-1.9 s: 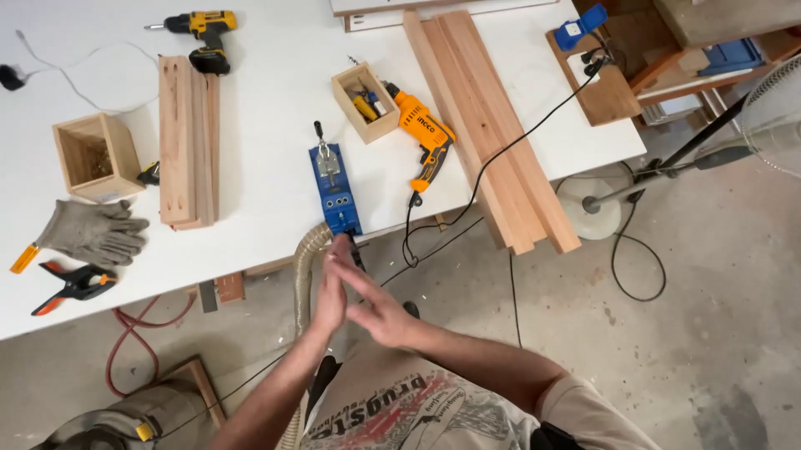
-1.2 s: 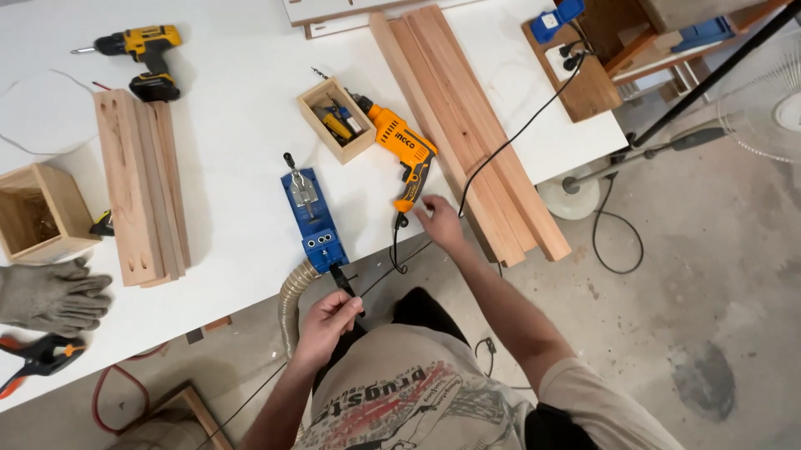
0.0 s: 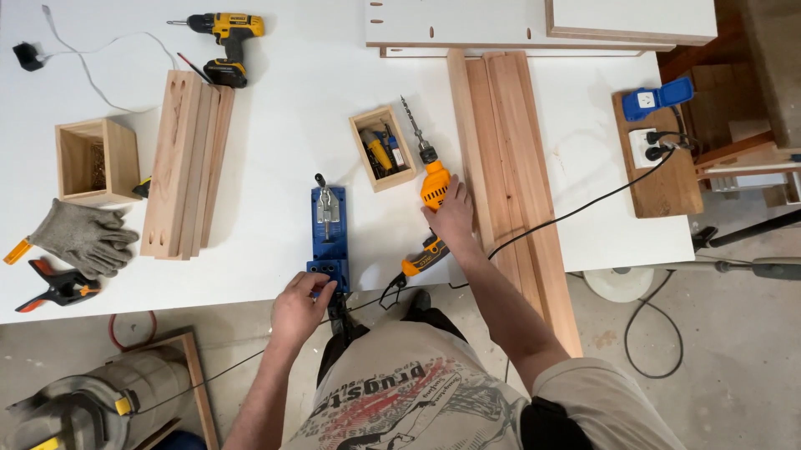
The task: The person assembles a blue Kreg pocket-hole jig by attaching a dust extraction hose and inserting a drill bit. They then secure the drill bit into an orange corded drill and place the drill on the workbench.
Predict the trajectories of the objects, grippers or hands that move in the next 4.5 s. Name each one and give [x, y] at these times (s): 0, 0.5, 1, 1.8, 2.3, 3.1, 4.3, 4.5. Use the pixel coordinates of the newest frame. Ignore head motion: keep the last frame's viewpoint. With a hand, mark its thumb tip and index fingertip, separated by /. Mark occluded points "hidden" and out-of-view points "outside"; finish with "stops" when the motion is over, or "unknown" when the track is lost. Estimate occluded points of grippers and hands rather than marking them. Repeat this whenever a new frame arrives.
yellow and grey hand tool: [378, 151] [378, 151] [378, 151] [384, 140] [389, 132] hidden hidden [413, 114]
left hand: [332, 283]/[326, 279] [332, 303]/[328, 297] [279, 207]/[279, 201] [291, 179]/[275, 167] stops
right hand: [424, 208]/[457, 176] [390, 157]/[378, 159] [400, 142]/[402, 124] [383, 156]/[378, 130] [396, 143]/[387, 129] [385, 165]/[396, 171] [390, 157]/[388, 139] [405, 126]/[418, 110]

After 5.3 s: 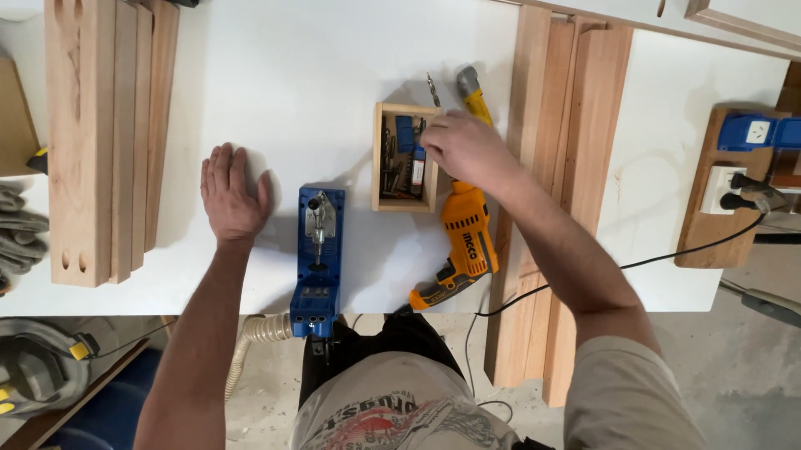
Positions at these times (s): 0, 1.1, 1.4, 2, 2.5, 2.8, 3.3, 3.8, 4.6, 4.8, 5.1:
yellow and grey hand tool: [474, 100] [474, 100] [474, 100] [474, 100] [474, 100] [471, 94] [427, 156] [400, 146] stops
left hand: [265, 173]/[241, 151] [265, 173]/[241, 152] [265, 174]/[241, 151] [267, 174]/[243, 151] [267, 173]/[242, 151] [266, 173]/[241, 151] [263, 176]/[240, 154] [264, 174]/[239, 151] [257, 323]/[259, 310] [255, 332]/[257, 319] [262, 330]/[262, 317]
right hand: [425, 146]/[430, 152] [423, 150]/[428, 163] [414, 160]/[424, 163] [418, 150]/[425, 160] [412, 165]/[411, 161] [480, 105]/[484, 102] [402, 168]/[427, 173] [415, 185]/[418, 183] [372, 264]/[368, 254] [389, 230]/[388, 229] [401, 163]/[408, 167]

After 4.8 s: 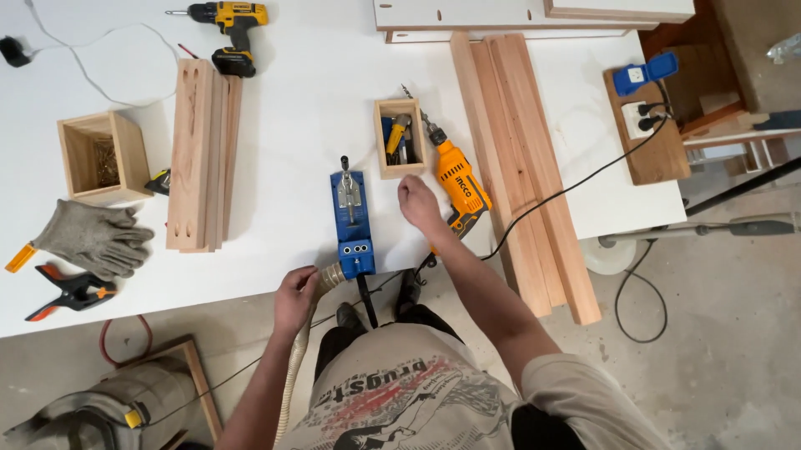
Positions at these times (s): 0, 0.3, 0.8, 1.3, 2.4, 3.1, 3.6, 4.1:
left hand: [316, 275]/[315, 270] [321, 267]/[319, 261] [320, 264]/[319, 258] [325, 266]/[326, 260] [337, 274]/[333, 261] [378, 308]/[380, 283] [314, 297]/[314, 288] [345, 285]/[332, 264]
right hand: [402, 188]/[401, 191] [399, 150]/[405, 153] [391, 159]/[384, 139] [392, 153]/[395, 152] [400, 215]/[397, 211] [368, 299]/[365, 290] [388, 308]/[390, 306] [348, 300]/[368, 285]

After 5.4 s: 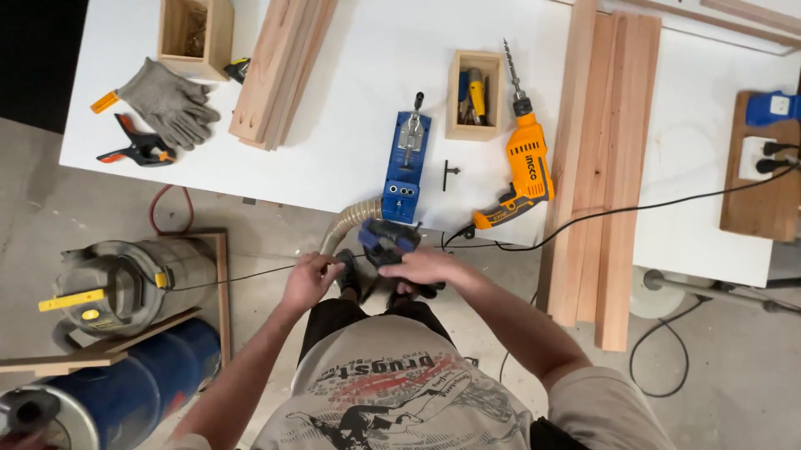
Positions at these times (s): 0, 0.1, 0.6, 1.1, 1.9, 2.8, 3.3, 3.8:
black and blue bar clamp: [390, 247] [360, 232] [323, 148] [335, 103] [330, 112] stops
ribbed translucent dust hose: [345, 220] [345, 220] [345, 220] [345, 220] [340, 216] [57, 378] outside outside
blue pocket-hole jig: [407, 166] [407, 166] [407, 166] [407, 166] [395, 165] [375, 184] stops
left hand: [341, 267]/[336, 264] [333, 273]/[333, 267] [303, 201]/[297, 199] [317, 154]/[309, 154] [362, 224]/[364, 200] [109, 348]/[77, 320] outside outside
right hand: [373, 274]/[396, 295] [332, 253]/[356, 277] [347, 215]/[333, 227] [387, 271]/[389, 273] [393, 220]/[392, 176] [177, 376]/[178, 343] outside outside

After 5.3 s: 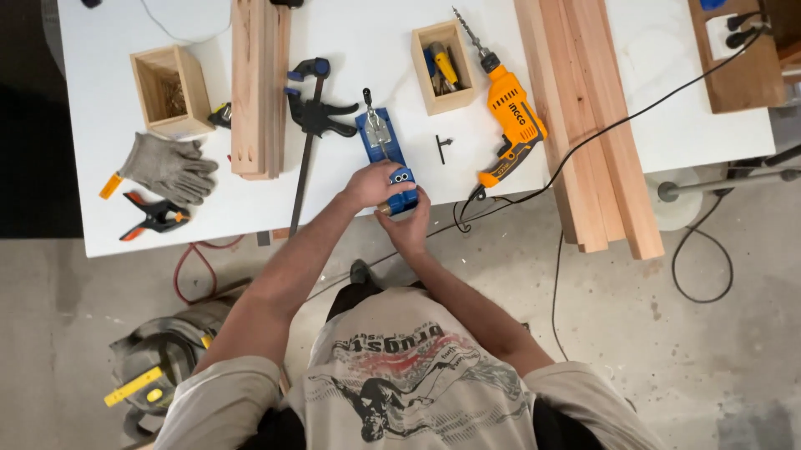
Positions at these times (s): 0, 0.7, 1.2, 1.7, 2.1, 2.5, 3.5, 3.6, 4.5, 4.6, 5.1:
blue pocket-hole jig: [384, 154] [382, 154] [383, 155] [383, 155] [384, 157] [385, 153] [389, 158] [389, 158] [382, 243] [369, 256] [334, 278]
small blue dust port attachment: [402, 202] [400, 202] [400, 205] [405, 203] [407, 204] [404, 201] [441, 182] [440, 180] [443, 195] stops
left hand: [415, 185]/[404, 173] [409, 183]/[401, 174] [411, 188]/[402, 177] [414, 185]/[402, 177] [418, 183]/[405, 174] [425, 175]/[417, 175] [353, 209]/[352, 210] [340, 235]/[339, 239] [385, 250]/[385, 239] [394, 268]/[386, 237] [352, 297]/[334, 265]
right hand: [376, 211]/[416, 189] [374, 213]/[409, 200] [376, 215]/[410, 201] [385, 214]/[416, 194] [387, 213]/[420, 187] [381, 204]/[422, 188] [446, 192]/[442, 161] [444, 197]/[438, 159] [416, 275]/[434, 238] [417, 288]/[423, 236] [407, 339]/[409, 292]

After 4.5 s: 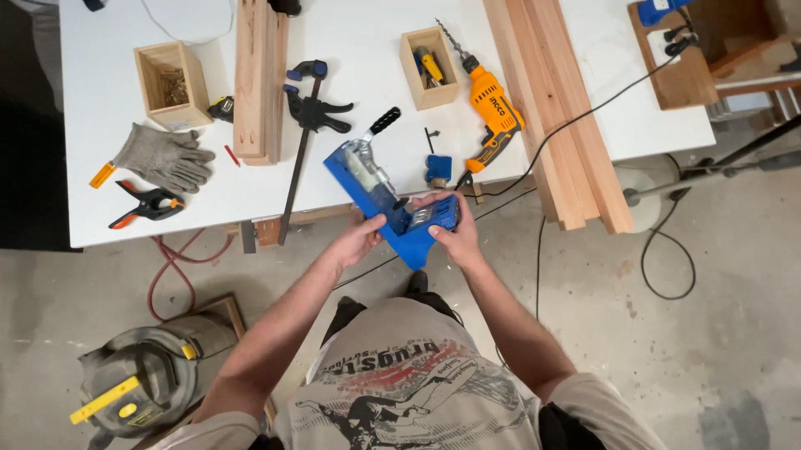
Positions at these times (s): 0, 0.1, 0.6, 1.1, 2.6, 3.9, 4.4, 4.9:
blue pocket-hole jig: [386, 209] [374, 219] [341, 238] [325, 243] [337, 217] [350, 221] [355, 227] [356, 227]
left hand: [387, 219]/[385, 212] [398, 231]/[387, 210] [361, 252]/[341, 227] [325, 243]/[350, 229] [348, 223]/[355, 203] [346, 212]/[348, 222] [354, 224]/[359, 233] [357, 221]/[363, 231]
right hand: [421, 229]/[435, 197] [424, 235]/[427, 193] [423, 261]/[421, 223] [415, 228]/[399, 251] [424, 237]/[422, 234] [424, 258]/[406, 231] [422, 278]/[406, 254] [421, 279]/[402, 253]

